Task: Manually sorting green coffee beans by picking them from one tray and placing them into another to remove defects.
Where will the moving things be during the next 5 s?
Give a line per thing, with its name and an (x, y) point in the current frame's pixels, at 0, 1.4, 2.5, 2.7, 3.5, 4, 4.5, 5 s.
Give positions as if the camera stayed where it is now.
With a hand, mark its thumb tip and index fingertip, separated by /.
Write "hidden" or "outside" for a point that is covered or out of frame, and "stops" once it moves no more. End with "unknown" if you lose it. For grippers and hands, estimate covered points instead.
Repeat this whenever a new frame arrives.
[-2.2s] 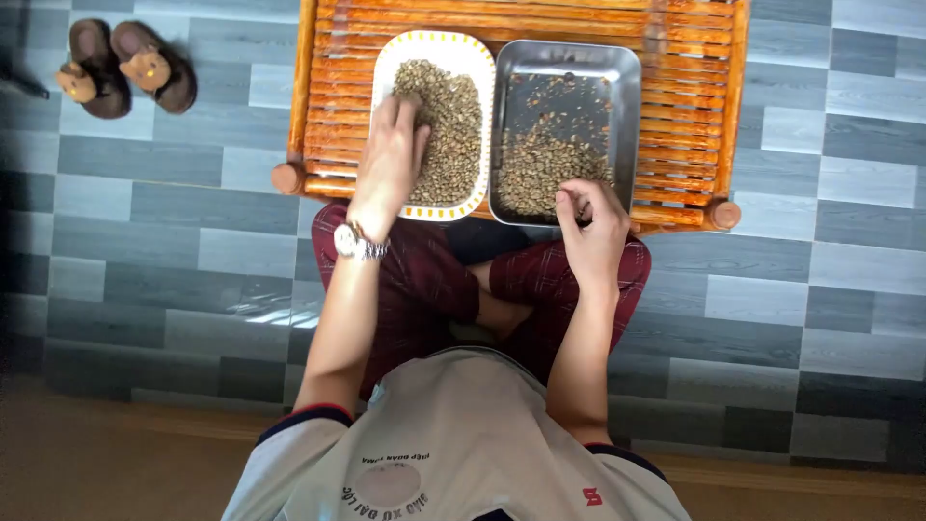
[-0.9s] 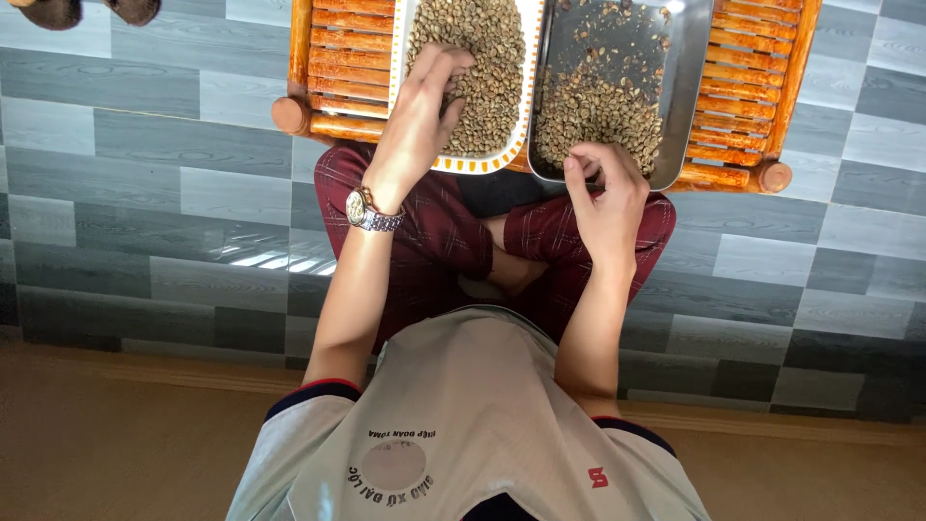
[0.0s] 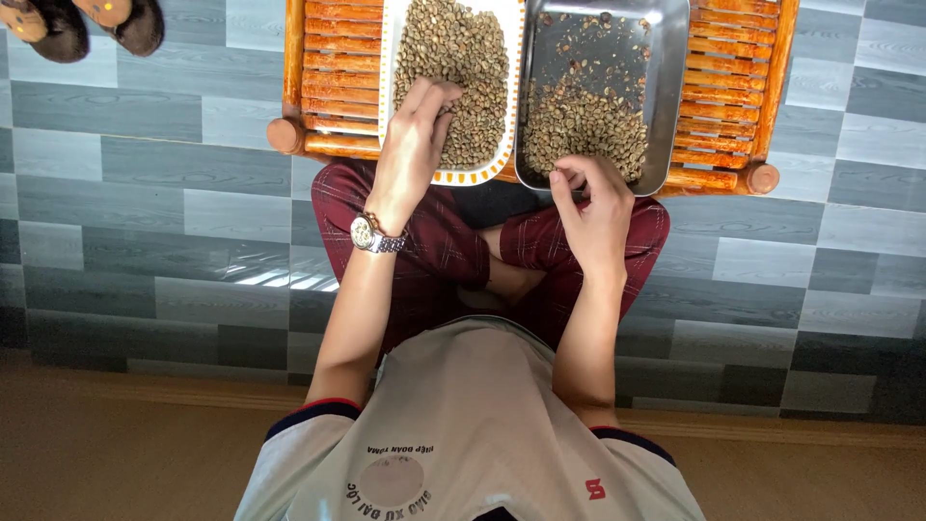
left hand: (445, 119)/(461, 90) (449, 116)/(465, 93) (462, 104)/(463, 102) (553, 159)/(558, 171) (655, 173)/(674, 173) (524, 124)/(517, 104) (424, 108)/(413, 95) (418, 126)/(422, 97)
right hand: (553, 175)/(559, 164) (563, 179)/(571, 168) (575, 185)/(582, 175) (586, 177)/(582, 179) (654, 159)/(656, 176) (651, 163)/(647, 169) (591, 169)/(594, 164) (459, 123)/(456, 102)

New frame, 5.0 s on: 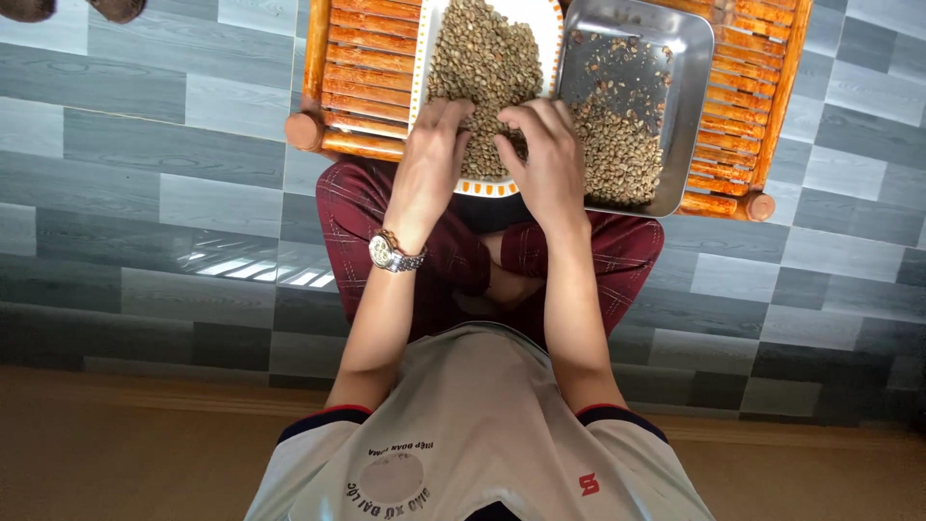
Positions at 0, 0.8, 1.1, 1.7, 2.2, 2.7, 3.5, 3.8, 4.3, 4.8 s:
green coffee bean: hidden (479, 121) (480, 124) (583, 140) (665, 161) hidden hidden hidden hidden hidden
left hand: (459, 137)/(468, 108) (459, 136)/(469, 116) (461, 131)/(472, 118) (499, 140)/(501, 129) (616, 158)/(618, 154) (542, 136)/(548, 127) (466, 123)/(474, 108) (467, 116)/(472, 105) (469, 114)/(476, 110) (479, 165)/(459, 179)
right hand: (500, 137)/(502, 117) (488, 131)/(489, 122) (487, 132)/(488, 122) (581, 150)/(586, 135) (668, 164)/(668, 157) (665, 172)/(676, 156) (609, 171)/(613, 158) (597, 174)/(603, 163) (592, 168)/(596, 159) (505, 101)/(513, 91)

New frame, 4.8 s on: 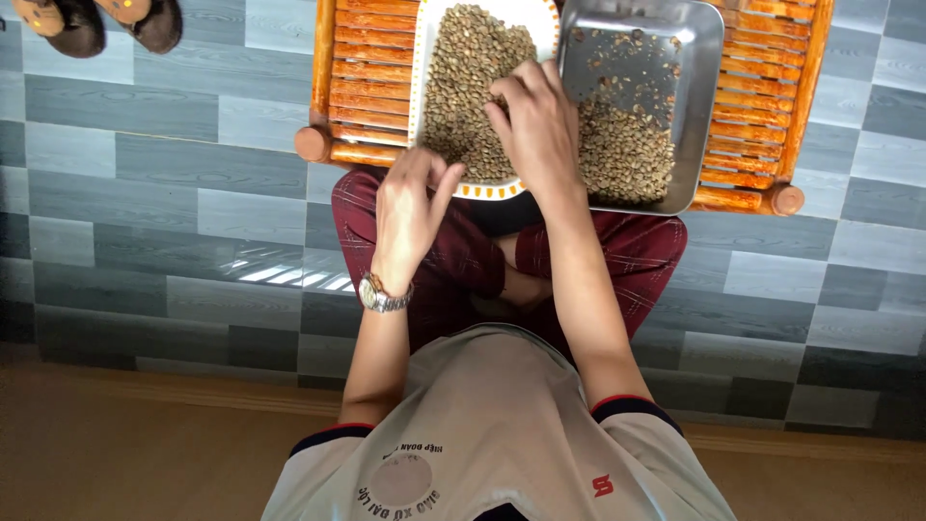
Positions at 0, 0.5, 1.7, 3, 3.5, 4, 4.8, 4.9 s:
left hand: (459, 168)/(439, 182) (448, 180)/(431, 187) (593, 174)/(597, 173) (506, 138)/(508, 142) (588, 181)/(581, 182) (591, 182)/(587, 184) (429, 151)/(421, 138) (425, 147)/(427, 126)
right hand: (491, 103)/(497, 93) (487, 109)/(491, 113) (637, 168)/(647, 170) (582, 168)/(581, 170) (583, 179)/(582, 183) (632, 178)/(633, 171) (560, 181)/(566, 171) (538, 179)/(543, 168)

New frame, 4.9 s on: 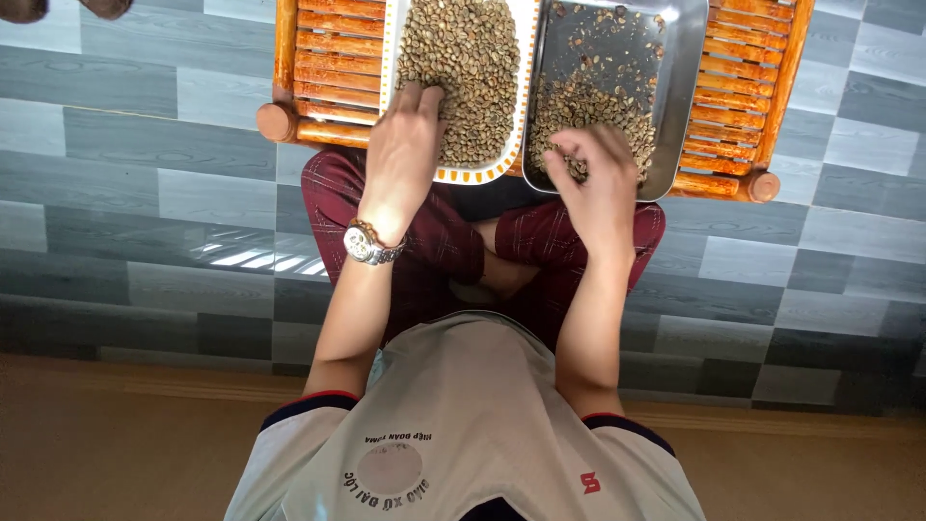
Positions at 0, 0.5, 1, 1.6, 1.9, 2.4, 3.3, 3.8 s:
green coffee bean: hidden hidden hidden (460, 101) (459, 101) (459, 101) (462, 99) (591, 100)
left hand: (430, 118)/(433, 95) (440, 122)/(445, 89) (444, 118)/(450, 83) (445, 119)/(450, 83) (446, 119)/(452, 86) (444, 118)/(450, 86) (449, 111)/(456, 88) (471, 104)/(472, 85)
right hand: (547, 153)/(553, 141) (480, 106)/(476, 82) (470, 108)/(466, 90) (467, 109)/(464, 90) (467, 108)/(466, 97) (471, 108)/(464, 96) (473, 108)/(469, 94) (595, 110)/(596, 93)

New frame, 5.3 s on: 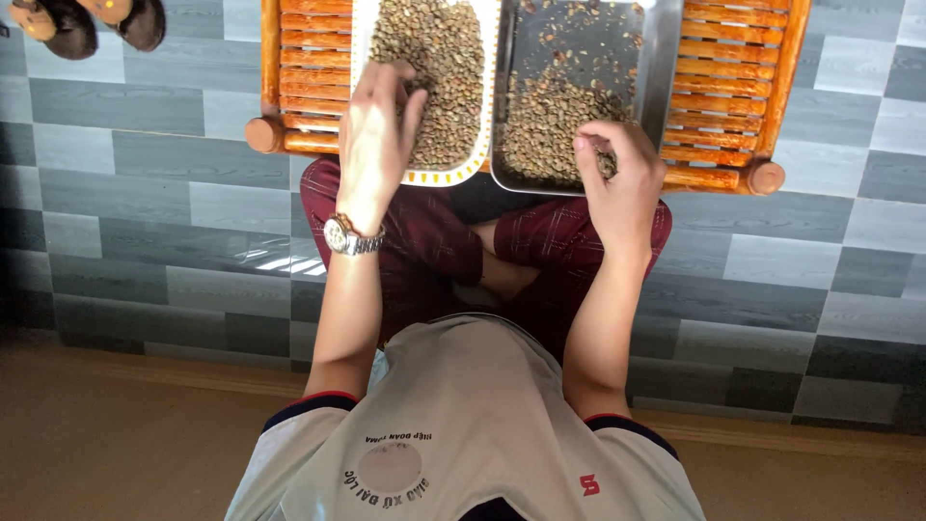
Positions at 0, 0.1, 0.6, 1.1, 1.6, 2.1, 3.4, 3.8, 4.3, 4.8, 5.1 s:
green coffee bean: hidden hidden hidden hidden (413, 98) (412, 106) (582, 123) hidden hidden hidden hidden
left hand: (418, 92)/(407, 75) (409, 90)/(394, 60) (408, 103)/(412, 85) (405, 107)/(402, 84) (404, 111)/(400, 90) (406, 119)/(397, 106) (533, 141)/(536, 144) (459, 101)/(456, 90) (394, 107)/(392, 88) (400, 89)/(401, 79) (403, 84)/(405, 72)
right hand: (578, 143)/(585, 128) (555, 142)/(562, 129) (441, 111)/(437, 89) (425, 98)/(423, 83) (421, 107)/(413, 89) (424, 113)/(415, 97) (595, 128)/(579, 114) (590, 139)/(598, 127) (575, 148)/(582, 133) (560, 151)/(566, 137) (554, 153)/(560, 135)

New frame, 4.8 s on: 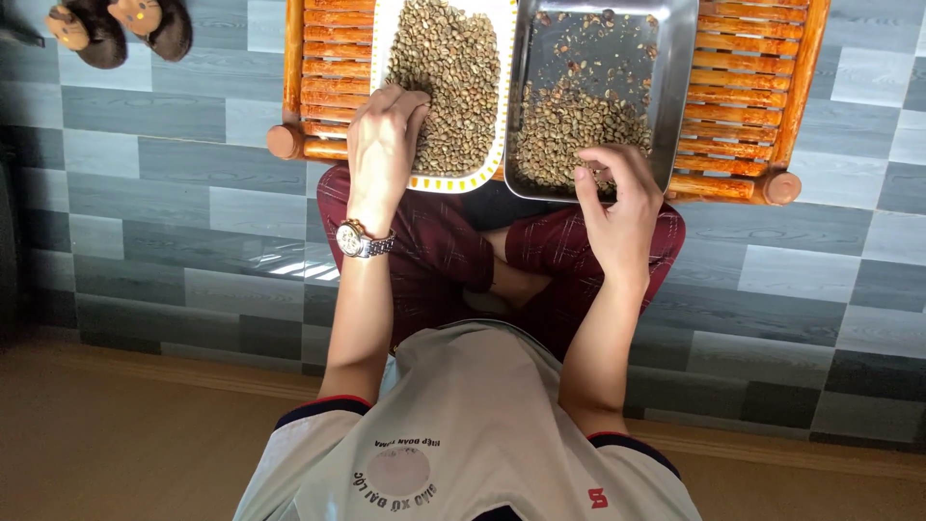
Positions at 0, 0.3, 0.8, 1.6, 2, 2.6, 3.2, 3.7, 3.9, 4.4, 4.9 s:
left hand: (420, 108)/(421, 99) (423, 103)/(426, 92) (450, 110)/(453, 118) (472, 233)/(464, 233) (417, 214)/(404, 218) (417, 212)/(406, 215) (419, 211)/(407, 215) (418, 209)/(408, 214) (419, 209)/(408, 214) (419, 209)/(407, 213) (412, 219)/(403, 223)
right hand: (575, 169)/(582, 155) (569, 171)/(576, 154) (571, 168)/(568, 158) (503, 125)/(500, 108) (458, 85)/(447, 66) (453, 85)/(445, 81) (445, 93)/(439, 71) (447, 89)/(443, 82) (449, 90)/(441, 76) (444, 89)/(441, 84) (535, 128)/(531, 115)

